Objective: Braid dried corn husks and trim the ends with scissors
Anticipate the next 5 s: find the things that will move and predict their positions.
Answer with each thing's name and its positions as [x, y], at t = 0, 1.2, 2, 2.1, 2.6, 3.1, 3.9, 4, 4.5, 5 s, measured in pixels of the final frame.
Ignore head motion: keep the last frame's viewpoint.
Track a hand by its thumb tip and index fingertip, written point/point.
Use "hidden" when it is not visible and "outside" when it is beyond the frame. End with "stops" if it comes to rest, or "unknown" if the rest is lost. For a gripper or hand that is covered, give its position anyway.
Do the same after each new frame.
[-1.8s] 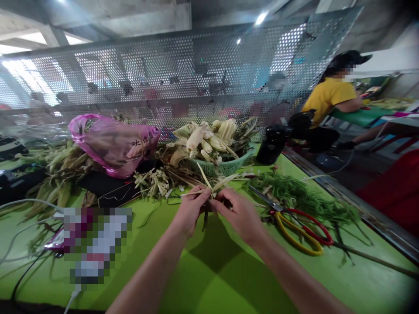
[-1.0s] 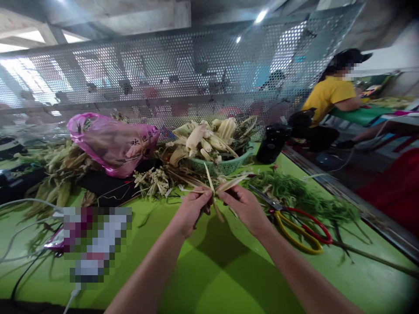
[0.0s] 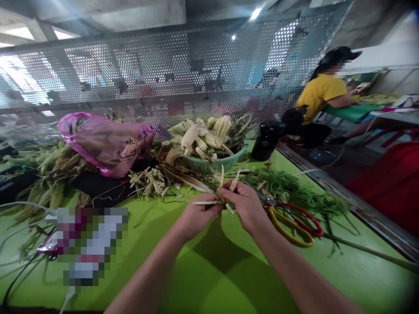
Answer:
corn husk braid: [222, 200] [214, 193] [217, 193] [217, 192] [213, 194] [210, 190] [207, 192] [207, 192] [214, 197] [205, 191]
left hand: [225, 206]/[227, 209] [209, 198]/[214, 200] [207, 194]/[214, 196] [207, 194]/[212, 197] [215, 200]/[212, 204] [210, 197]/[209, 196] [209, 189]/[206, 197] [209, 190]/[206, 197] [223, 201]/[221, 201] [208, 189]/[208, 192]
right hand: [217, 188]/[220, 190] [211, 194]/[212, 189] [216, 190]/[218, 190] [217, 188]/[215, 190] [216, 188]/[216, 191] [214, 188]/[217, 194] [211, 196]/[215, 199] [211, 196]/[216, 200] [215, 191]/[215, 193] [210, 194]/[214, 200]

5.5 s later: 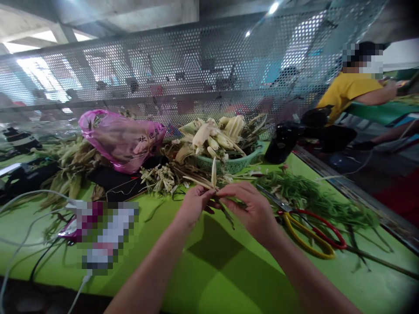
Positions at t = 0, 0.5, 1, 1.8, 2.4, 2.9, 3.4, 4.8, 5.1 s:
left hand: [218, 190]/[218, 194] [218, 192]/[220, 192] [225, 195]/[225, 197] [218, 201]/[217, 205] [223, 192]/[221, 199] [223, 192]/[220, 198] [216, 188]/[215, 194] [224, 202]/[225, 209] [221, 203]/[220, 206]
right hand: [223, 199]/[218, 196] [210, 214]/[204, 218] [228, 190]/[231, 193] [223, 196]/[224, 196] [228, 196]/[223, 194] [226, 195]/[225, 196] [221, 195]/[216, 194] [227, 194]/[227, 193] [223, 199]/[220, 198]

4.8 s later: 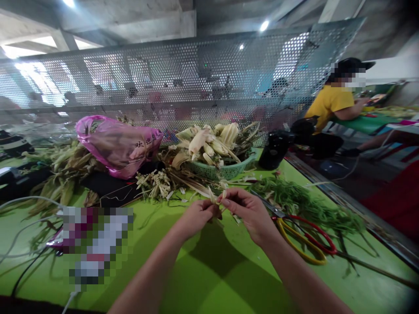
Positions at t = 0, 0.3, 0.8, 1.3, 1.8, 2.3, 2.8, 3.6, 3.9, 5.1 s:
left hand: [219, 208]/[221, 215] [216, 209]/[215, 212] [211, 209]/[212, 204] [210, 208]/[213, 202] [215, 208]/[214, 206] [214, 205]/[216, 203] [213, 201]/[220, 201] [221, 204]/[221, 211] [217, 198]/[222, 201] [217, 198]/[217, 205]
right hand: [221, 200]/[222, 199] [218, 205]/[215, 204] [220, 203]/[216, 201] [222, 204]/[218, 206] [224, 203]/[216, 197] [220, 202]/[221, 185] [220, 201]/[221, 195] [220, 205]/[218, 199] [225, 196]/[224, 197] [224, 195]/[223, 199]

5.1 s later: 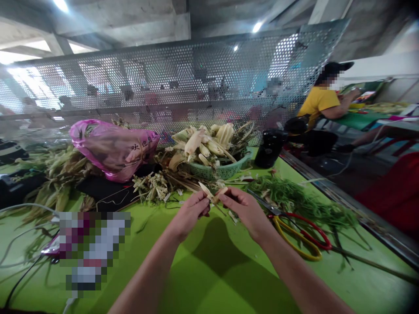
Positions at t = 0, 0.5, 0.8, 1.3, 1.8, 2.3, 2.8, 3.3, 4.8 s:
corn husk braid: [213, 199] [218, 203] [222, 207] [219, 203] [223, 202] [212, 199] [209, 200] [215, 200] [216, 203]
left hand: [213, 198]/[213, 205] [217, 208]/[220, 213] [222, 215]/[229, 219] [220, 208]/[223, 213] [222, 208]/[217, 217] [212, 199]/[215, 200] [211, 195]/[209, 202] [220, 203]/[222, 210] [220, 202]/[223, 208]
right hand: [219, 195]/[219, 199] [222, 196]/[220, 195] [219, 199]/[221, 201] [225, 190]/[222, 193] [229, 188]/[233, 197] [217, 200]/[220, 207] [220, 202]/[225, 210] [218, 197]/[221, 202] [220, 194]/[222, 199]

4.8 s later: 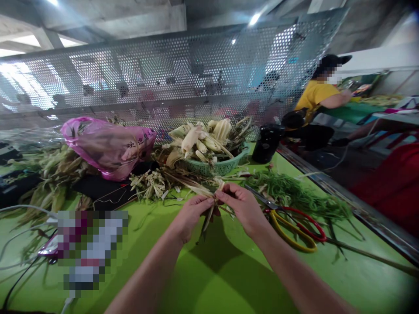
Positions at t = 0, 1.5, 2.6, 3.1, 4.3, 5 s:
corn husk braid: [213, 199] [200, 194] [205, 196] [205, 195] [216, 203] [210, 195]
left hand: [217, 198]/[220, 204] [203, 190]/[207, 192] [205, 190]/[206, 194] [204, 189]/[206, 192] [225, 209]/[221, 211] [213, 196]/[211, 203]
right hand: [217, 191]/[219, 195] [213, 200]/[212, 200] [216, 194]/[215, 192] [211, 201]/[213, 204] [216, 195]/[219, 199] [217, 195]/[218, 198]

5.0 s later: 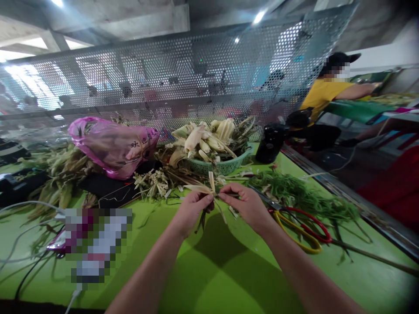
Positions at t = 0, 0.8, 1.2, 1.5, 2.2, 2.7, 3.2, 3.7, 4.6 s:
corn husk braid: [213, 194] [216, 198] [215, 199] [215, 199] [213, 196] [213, 197] [217, 200] [219, 200] [204, 193]
left hand: [217, 195]/[214, 202] [226, 207]/[216, 198] [212, 199]/[217, 195] [187, 177]/[210, 188] [217, 197]/[214, 200] [216, 197]/[213, 204] [221, 203]/[223, 206] [225, 205]/[225, 212] [208, 191]/[208, 194]
right hand: [220, 194]/[221, 197] [217, 197]/[222, 204] [216, 202]/[222, 206] [216, 202]/[221, 206] [219, 198]/[219, 197] [219, 195]/[221, 199] [219, 194]/[219, 194] [219, 192]/[220, 194] [215, 199]/[211, 197]

